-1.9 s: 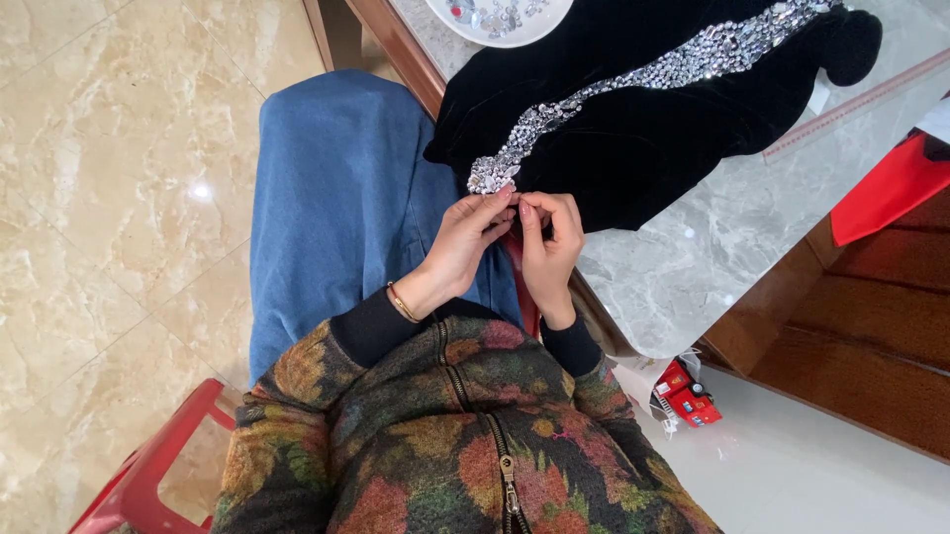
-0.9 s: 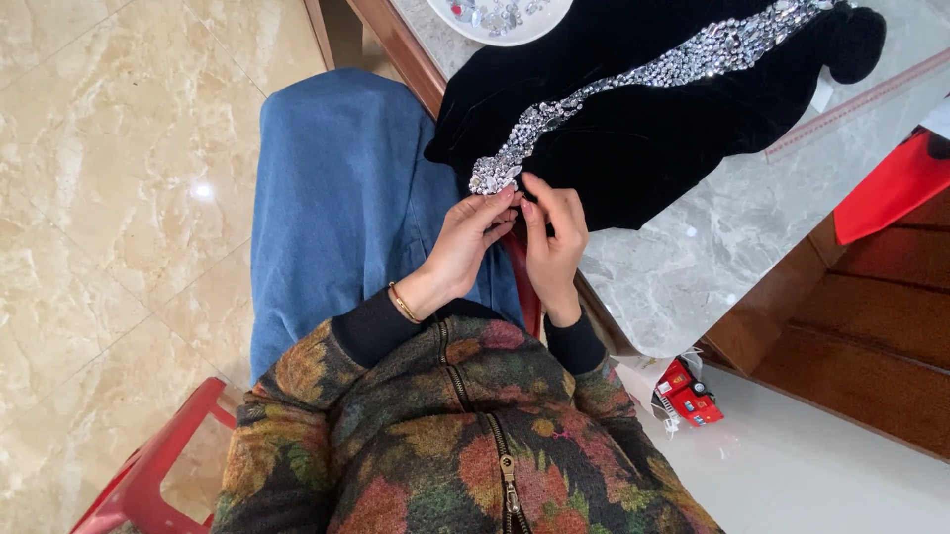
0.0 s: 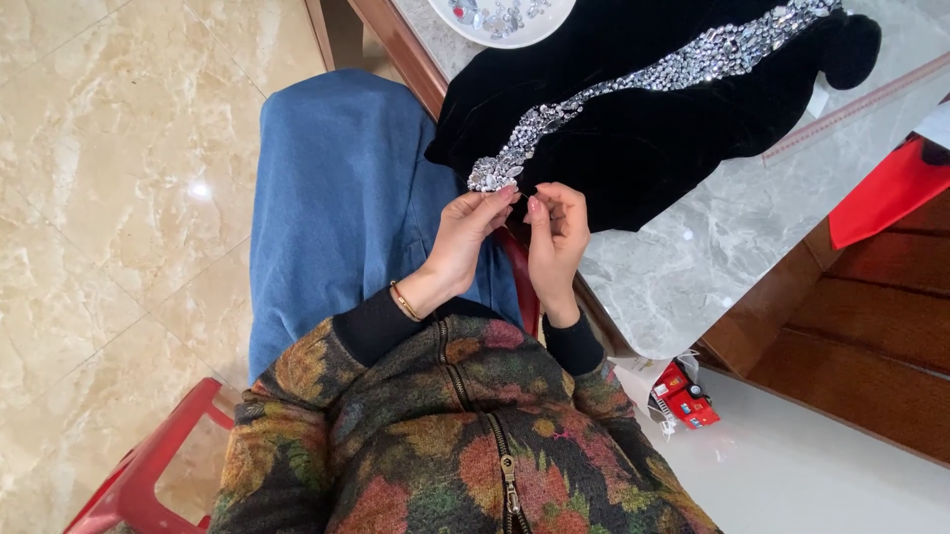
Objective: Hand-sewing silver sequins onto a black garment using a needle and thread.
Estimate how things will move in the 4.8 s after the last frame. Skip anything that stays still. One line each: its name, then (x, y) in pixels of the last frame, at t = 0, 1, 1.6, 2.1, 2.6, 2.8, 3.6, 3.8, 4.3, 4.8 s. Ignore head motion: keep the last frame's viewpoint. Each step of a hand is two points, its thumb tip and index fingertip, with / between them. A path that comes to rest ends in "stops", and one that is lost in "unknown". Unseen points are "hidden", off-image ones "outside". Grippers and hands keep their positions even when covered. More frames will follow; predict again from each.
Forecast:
left hand: (515, 187)/(514, 198) (512, 191)/(506, 202) (522, 205)/(509, 197) (518, 202)/(505, 200) (508, 193)/(496, 199) (507, 194)/(499, 195) (494, 175)/(500, 199) (498, 177)/(501, 201) (504, 182)/(507, 195) (506, 182)/(507, 195)
right hand: (537, 199)/(538, 186) (537, 192)/(535, 193) (525, 200)/(522, 195) (526, 188)/(522, 196) (779, 294)/(799, 306) (794, 346)/(837, 369) (541, 197)/(537, 194) (523, 195)/(528, 189) (553, 192)/(548, 186) (555, 193)/(547, 196)

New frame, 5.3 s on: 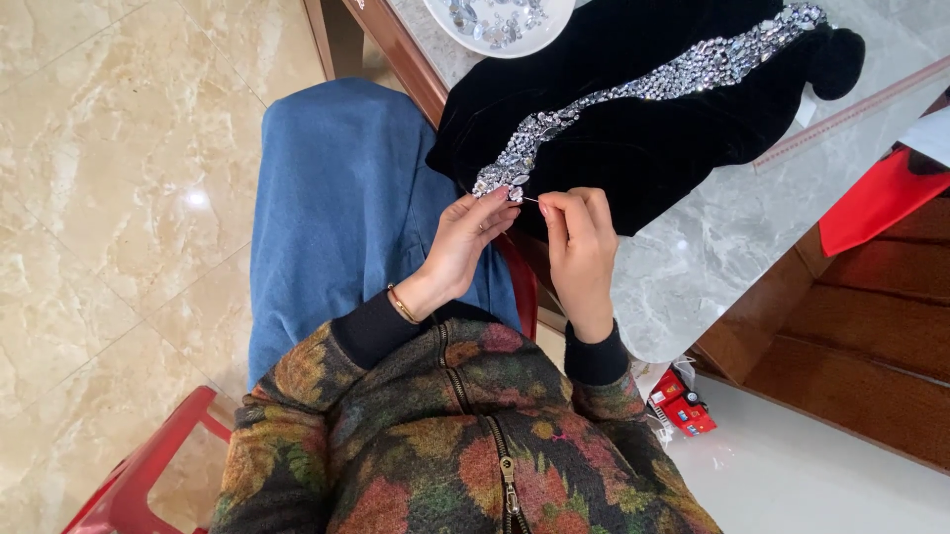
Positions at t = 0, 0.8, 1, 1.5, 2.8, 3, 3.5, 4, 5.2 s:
sewing needle with thread: (531, 199) (533, 200) (533, 201) (534, 202) hidden hidden hidden (598, 231) hidden
left hand: (504, 189)/(508, 198) (505, 189)/(498, 210) (506, 186)/(508, 200) (495, 183)/(491, 199) (568, 187)/(561, 190) (570, 189)/(563, 188) (566, 195)/(557, 183) (560, 193)/(550, 182) (561, 195)/(549, 183)
right hand: (550, 199)/(544, 204) (568, 213)/(578, 209) (552, 226)/(555, 217) (554, 194)/(550, 199) (571, 199)/(575, 195) (572, 197)/(576, 193) (575, 198)/(572, 190) (644, 199)/(636, 185) (570, 198)/(564, 189)

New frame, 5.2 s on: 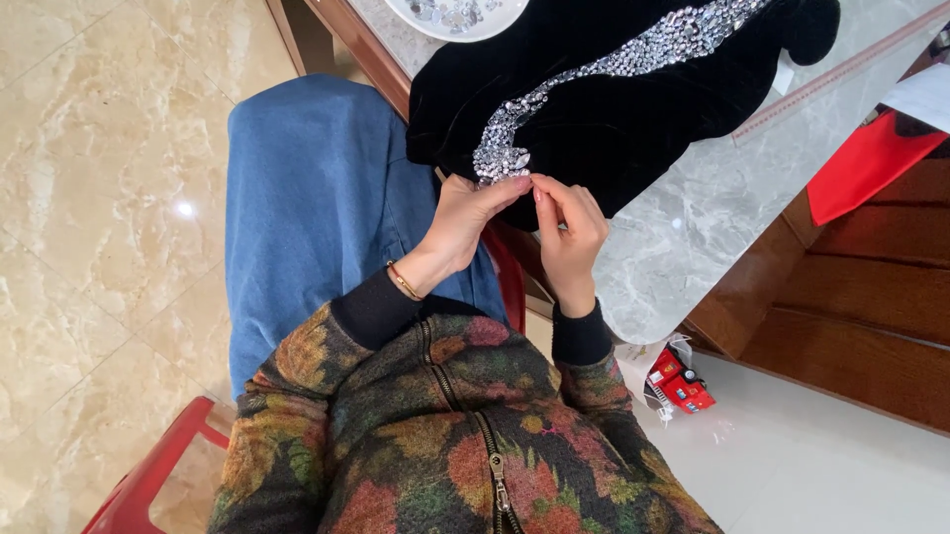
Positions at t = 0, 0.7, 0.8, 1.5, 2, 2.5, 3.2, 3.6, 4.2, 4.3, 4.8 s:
sewing needle with thread: hidden hidden hidden (606, 142) hidden hidden hidden hidden (550, 177) (544, 179) (525, 170)
left hand: (532, 182)/(521, 170) (502, 159)/(498, 154) (501, 158)/(498, 153) (508, 159)/(490, 150) (511, 162)/(493, 149) (506, 164)/(498, 151) (517, 174)/(504, 164) stops
right hand: (541, 184)/(533, 176) (753, 200)/(750, 186) (783, 205)/(781, 186) (508, 184)/(508, 178) (704, 128)/(684, 138) (802, 138)/(816, 116) (525, 181)/(522, 171) (528, 176)/(523, 168) (559, 171)/(553, 172) (558, 169)/(551, 173) (538, 164)/(533, 170)

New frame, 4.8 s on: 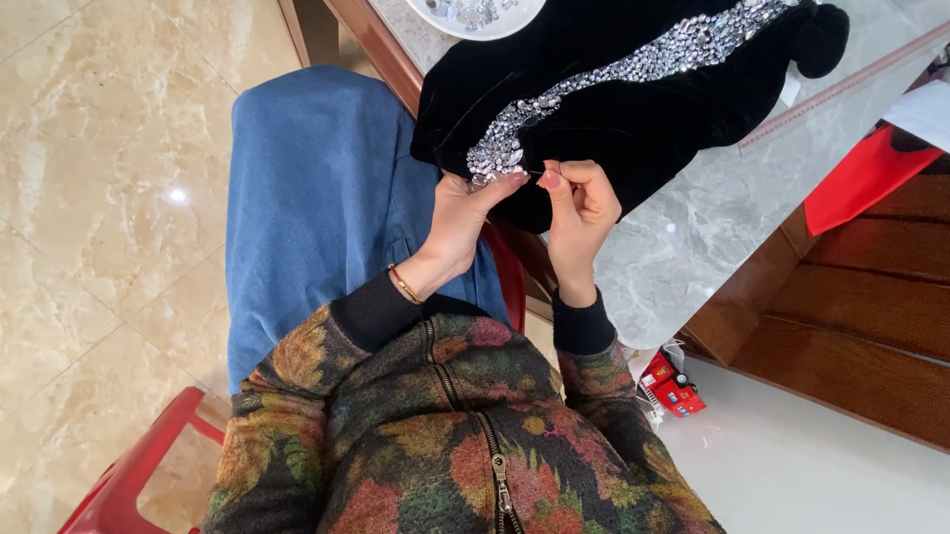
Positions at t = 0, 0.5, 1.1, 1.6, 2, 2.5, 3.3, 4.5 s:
left hand: (528, 175)/(515, 162) (527, 176)/(512, 160) (525, 175)/(510, 165) (525, 163)/(506, 165) (525, 165)/(508, 168) (520, 166)/(509, 173) (520, 168)/(506, 171) (530, 180)/(509, 184)
right hand: (550, 166)/(545, 172) (545, 164)/(540, 169) (534, 173)/(557, 144) (513, 191)/(503, 183) (541, 184)/(546, 175) (546, 179)/(544, 180) (519, 183)/(508, 162) (520, 188)/(523, 176)

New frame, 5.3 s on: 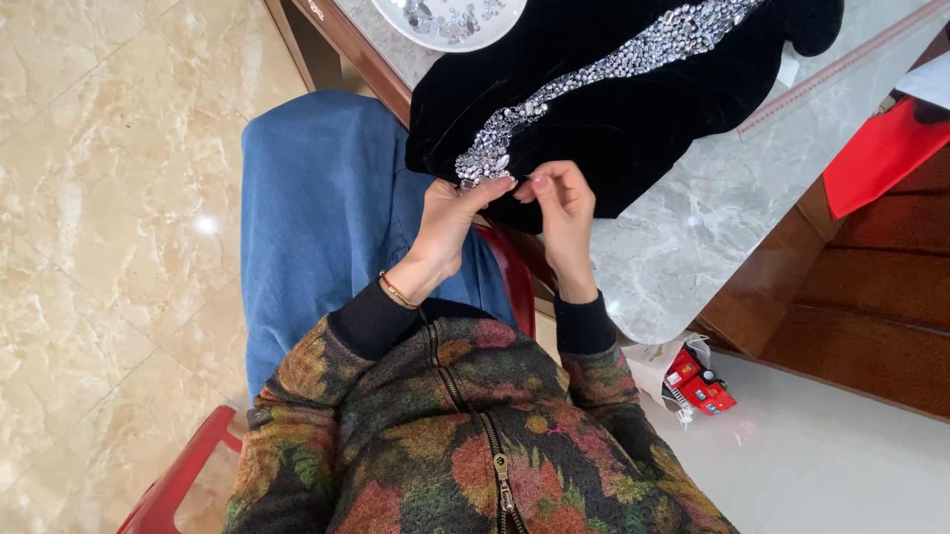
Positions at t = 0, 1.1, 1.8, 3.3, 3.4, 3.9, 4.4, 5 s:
left hand: (523, 180)/(501, 175) (524, 179)/(501, 184) (516, 178)/(494, 175) (505, 169)/(490, 169) (505, 170)/(490, 170) stops
right hand: (538, 172)/(532, 177) (524, 183)/(519, 182) (674, 168)/(661, 164) (511, 183)/(510, 177) (510, 182)/(510, 177) (511, 183)/(512, 182) (513, 186)/(524, 174) (543, 167)/(538, 161)

